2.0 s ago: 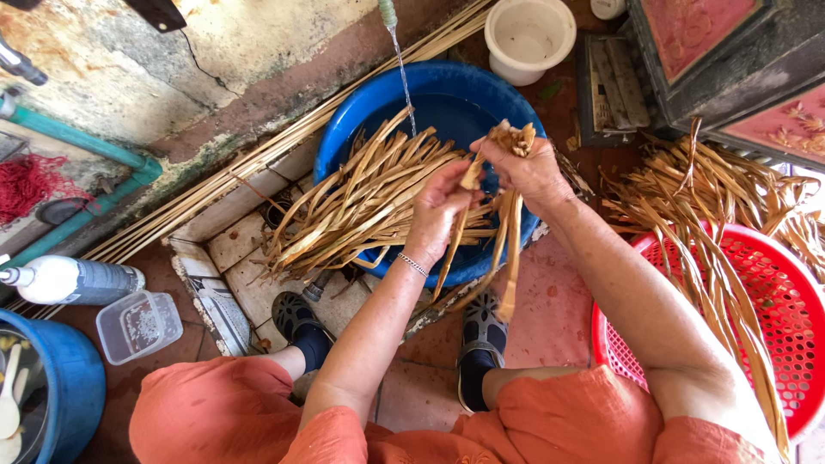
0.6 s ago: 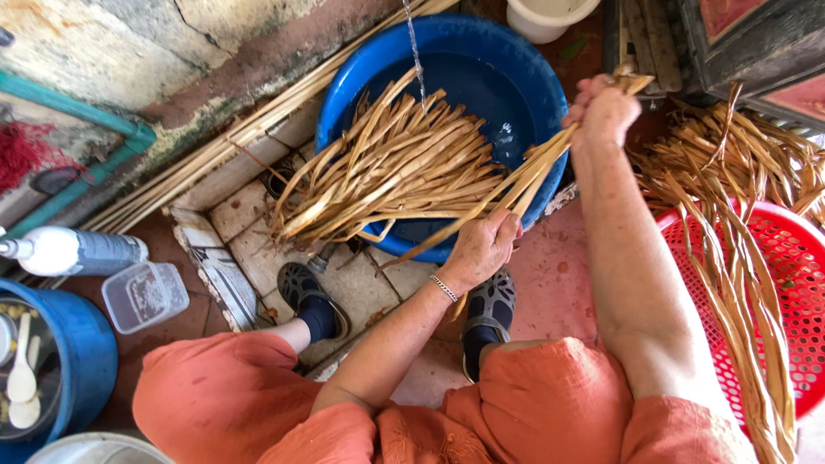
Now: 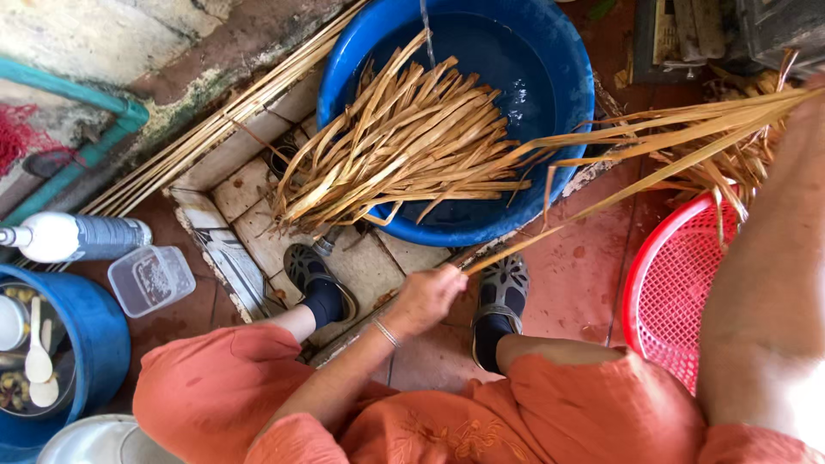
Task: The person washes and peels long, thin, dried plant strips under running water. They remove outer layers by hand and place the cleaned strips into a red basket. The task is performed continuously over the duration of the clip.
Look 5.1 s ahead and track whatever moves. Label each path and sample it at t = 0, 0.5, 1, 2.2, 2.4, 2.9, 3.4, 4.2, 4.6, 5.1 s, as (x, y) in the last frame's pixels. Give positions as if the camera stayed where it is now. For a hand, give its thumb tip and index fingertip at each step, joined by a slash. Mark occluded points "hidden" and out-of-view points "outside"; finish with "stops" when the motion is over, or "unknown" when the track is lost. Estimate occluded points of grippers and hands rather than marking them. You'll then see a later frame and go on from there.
bundle of dried plant strips: (670, 139) (702, 98) (555, 131) (530, 134) (512, 148) (526, 138) (524, 149) (546, 127) (565, 122) (552, 115)
left hand: (462, 279)/(458, 280) (438, 213)/(439, 198) (465, 166)/(460, 163) (446, 152)/(445, 150) (445, 147)/(447, 163) (455, 142)/(453, 141) (498, 168)/(495, 131) (487, 139)/(488, 109) (485, 148)/(495, 139) (541, 129)/(540, 151)
right hand: outside (797, 82)/(798, 71) (554, 116)/(533, 90) (495, 130)/(496, 134) (495, 147)/(487, 137) (497, 138)/(500, 135) (502, 144)/(502, 134) (518, 96)/(517, 89) (544, 74)/(532, 72) (581, 40)/(566, 56)

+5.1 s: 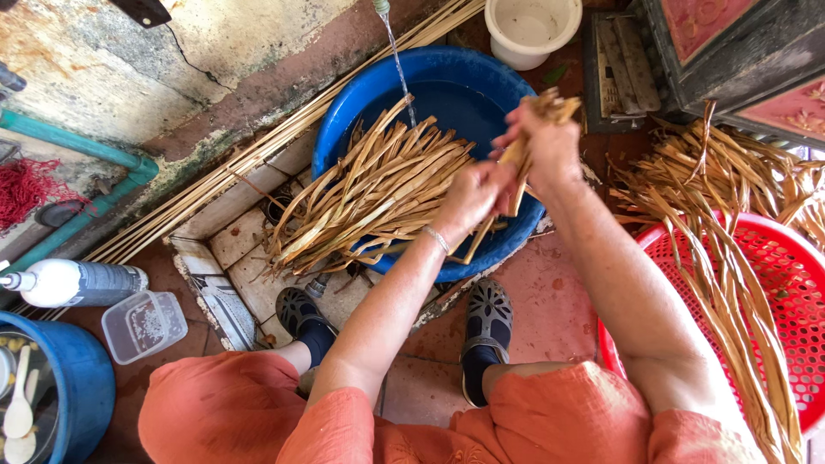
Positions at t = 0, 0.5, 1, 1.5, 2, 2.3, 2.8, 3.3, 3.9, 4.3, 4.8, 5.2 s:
bundle of dried plant strips: (518, 161) (544, 173) (601, 163) (482, 137) (459, 159) (441, 224) (445, 210) (538, 153) (786, 307) (707, 325) (750, 335) (750, 335)
loose pile of wet plant strips: (370, 191) (370, 191) (370, 191) (370, 191) (370, 191) (375, 193) (369, 191) (388, 179) stops
left hand: (510, 173)/(512, 192) (508, 241)/(506, 261) (457, 292)/(453, 295) (522, 197)/(499, 142) (408, 215)/(409, 212) (420, 232)/(429, 220) (419, 223)/(431, 209) (407, 216)/(398, 209) (562, 182)/(595, 140) (531, 237)/(544, 213) (458, 245)/(455, 232) (433, 248)/(429, 236)
right hand: (535, 99)/(526, 112) (618, 94)/(604, 97) (748, 59)/(722, 69) outside/(512, 44) (512, 73)/(513, 72) (462, 221)/(437, 188) (453, 200)/(451, 182) (640, 73)/(645, 89) outside outside (727, 391)/outside (679, 276)/(743, 240)

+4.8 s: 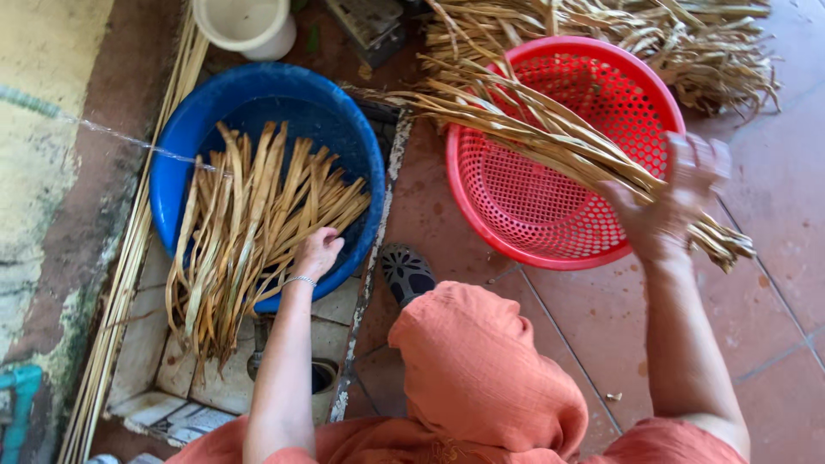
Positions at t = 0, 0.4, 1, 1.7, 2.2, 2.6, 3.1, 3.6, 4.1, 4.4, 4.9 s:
small bundle of dried plant strips: hidden hidden hidden hidden (321, 217) (244, 198) (227, 186) (265, 178) (274, 194) (276, 193) (292, 195)
left hand: (349, 233)/(342, 224) (336, 249)/(328, 242) (344, 244)/(328, 226) (342, 232)/(336, 218) (297, 231)/(296, 224) (209, 218)/(200, 191) (195, 207)/(184, 192) (255, 201)/(251, 205) (261, 212)/(267, 214) (267, 204)/(266, 187) (295, 204)/(278, 186)
right hand: (610, 193)/(672, 149) (530, 128)/(548, 65) (492, 129)/(495, 99) (384, 200)/(375, 190) (349, 210)/(329, 196) (297, 192)/(277, 178) (295, 175)/(280, 168) (305, 171)/(295, 165) (286, 177)/(296, 179) (286, 180)/(297, 181) (296, 186)/(301, 185)

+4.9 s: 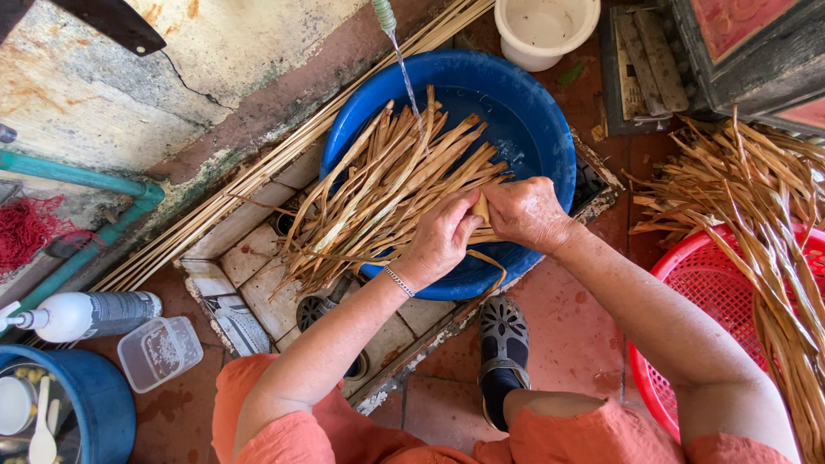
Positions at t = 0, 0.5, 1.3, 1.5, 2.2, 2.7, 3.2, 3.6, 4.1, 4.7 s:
small bundle of dried plant strips: (480, 206) (468, 201) (536, 168) (537, 177) (509, 198) (514, 188) (531, 193) (581, 201) (596, 158) (525, 229)
left hand: (479, 217)/(478, 192) (467, 197)/(466, 194) (406, 196)/(397, 194) (354, 176)/(339, 162) (457, 255)/(456, 254) (503, 185)/(507, 190) (522, 219)/(516, 229) (518, 265)/(507, 271) (431, 226)/(422, 220) (459, 229)/(460, 212)
right hand: (487, 199)/(493, 202) (481, 199)/(479, 198) (587, 126)/(571, 129) (583, 134)/(567, 136) (524, 151)/(511, 151) (513, 163)/(498, 161) (552, 143)/(543, 146) (684, 112)/(652, 119) (692, 81)/(667, 88) (534, 161)/(514, 173)

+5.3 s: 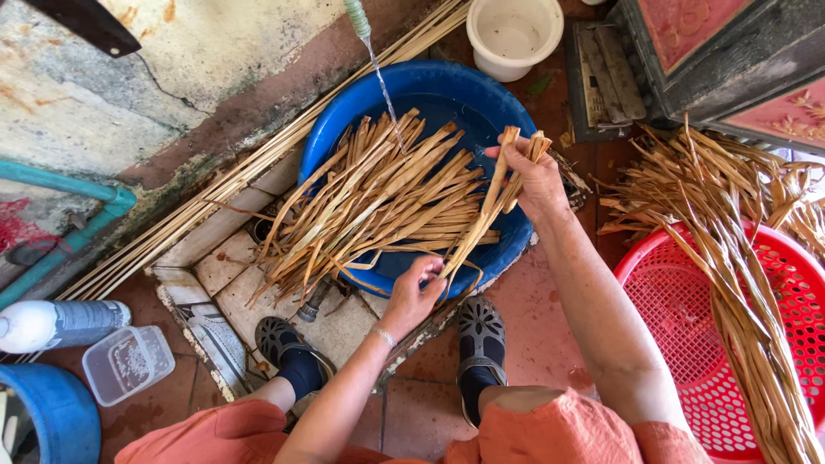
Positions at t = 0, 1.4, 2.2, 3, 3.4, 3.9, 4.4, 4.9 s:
small bundle of dried plant strips: (496, 204) (470, 201) (457, 221) (432, 216) (417, 210) (445, 179) (513, 224) (535, 222)
left hand: (447, 277)/(445, 260) (441, 216)/(443, 225) (441, 219)/(442, 220) (419, 219)/(419, 198) (421, 190)/(421, 171) (430, 190)/(427, 165) (429, 268)/(420, 272) (425, 230)/(429, 217)
right hand: (506, 146)/(500, 140) (487, 193)/(474, 179) (452, 225)/(460, 209) (443, 231)/(442, 213) (420, 227)/(427, 206) (459, 158)/(451, 158) (600, 145)/(583, 168) (571, 149)/(564, 148)

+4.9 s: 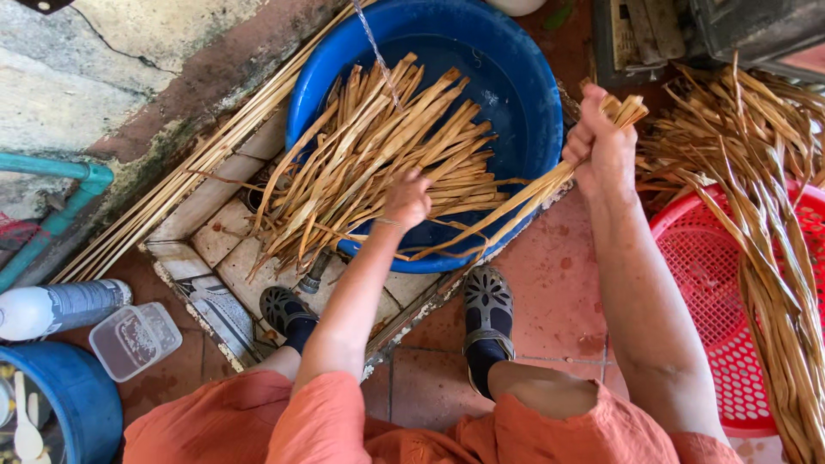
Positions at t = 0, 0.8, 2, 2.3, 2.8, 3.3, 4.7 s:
small bundle of dried plant strips: (548, 184) (527, 178) (490, 172) (469, 175) (475, 174) (468, 176) (501, 181)
left hand: (428, 192)/(432, 178) (462, 215)/(458, 196) (431, 179)/(433, 182) (429, 167)/(430, 171) (441, 180)/(441, 184) (452, 190)/(451, 162) (472, 213)/(472, 221)
right hand: (593, 100)/(584, 98) (537, 111)/(531, 107) (478, 168)/(474, 156) (465, 177)/(456, 161) (467, 164)/(468, 155) (462, 174)/(460, 163) (550, 93)/(534, 109)

